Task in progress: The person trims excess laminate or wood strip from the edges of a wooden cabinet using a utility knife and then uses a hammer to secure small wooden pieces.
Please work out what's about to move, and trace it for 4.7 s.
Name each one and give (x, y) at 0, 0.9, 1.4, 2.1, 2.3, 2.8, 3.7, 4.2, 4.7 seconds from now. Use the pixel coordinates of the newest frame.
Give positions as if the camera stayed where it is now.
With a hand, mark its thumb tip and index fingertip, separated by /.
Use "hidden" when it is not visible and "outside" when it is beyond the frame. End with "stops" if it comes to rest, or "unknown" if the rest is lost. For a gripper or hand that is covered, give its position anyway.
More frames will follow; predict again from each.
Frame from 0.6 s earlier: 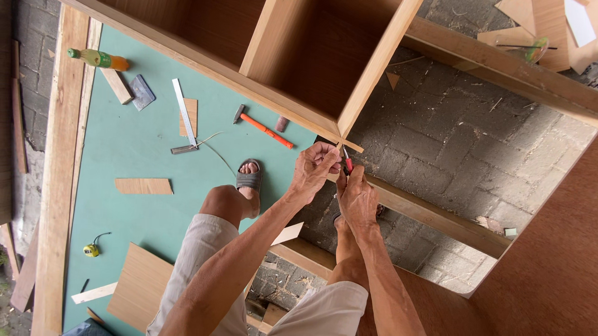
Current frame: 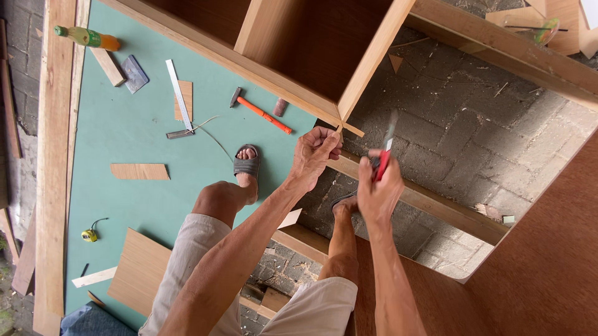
red utility knife: (384, 159) (385, 195) (383, 191) (379, 176) (374, 134) (373, 113) (370, 101) (370, 99) (360, 114)
left hand: (338, 134)/(338, 139) (337, 135)/(337, 137) (323, 152)/(324, 155) (324, 180)/(323, 182) (322, 131)/(324, 124) (333, 121)/(331, 112) (335, 113)/(329, 115) (336, 113)/(327, 118) (330, 110)/(322, 120)
right hand: (368, 157)/(372, 157) (375, 203)/(375, 197) (370, 195)/(368, 193) (359, 173)/(358, 171) (348, 134)/(346, 136) (343, 118)/(345, 122) (342, 112)/(344, 122) (340, 112)/(343, 121) (342, 119)/(350, 123)

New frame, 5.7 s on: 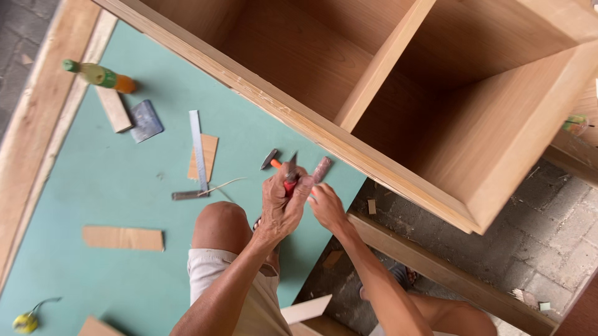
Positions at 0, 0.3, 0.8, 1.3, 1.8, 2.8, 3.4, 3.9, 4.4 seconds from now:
red utility knife: (290, 180) (276, 158) (270, 132) (278, 125) (278, 125) (276, 129) (202, 157) (195, 179) (187, 208)
orange-handled hammer: (278, 165) (317, 193) (389, 262) (494, 264) (492, 248) (495, 243) (481, 227) (396, 183) (351, 161)
left hand: (307, 176)/(306, 188) (298, 150)/(295, 149) (300, 133)/(295, 108) (307, 125)/(301, 107) (302, 127)/(300, 117) (302, 133)/(301, 119) (228, 157)/(226, 146) (204, 175)/(207, 177) (188, 205)/(184, 199)
right hand: (305, 197)/(309, 188) (297, 175)/(297, 170) (385, 284)/(382, 276) (489, 305)/(516, 287) (483, 295)/(516, 278) (487, 292)/(519, 273) (469, 276)/(490, 255) unknown

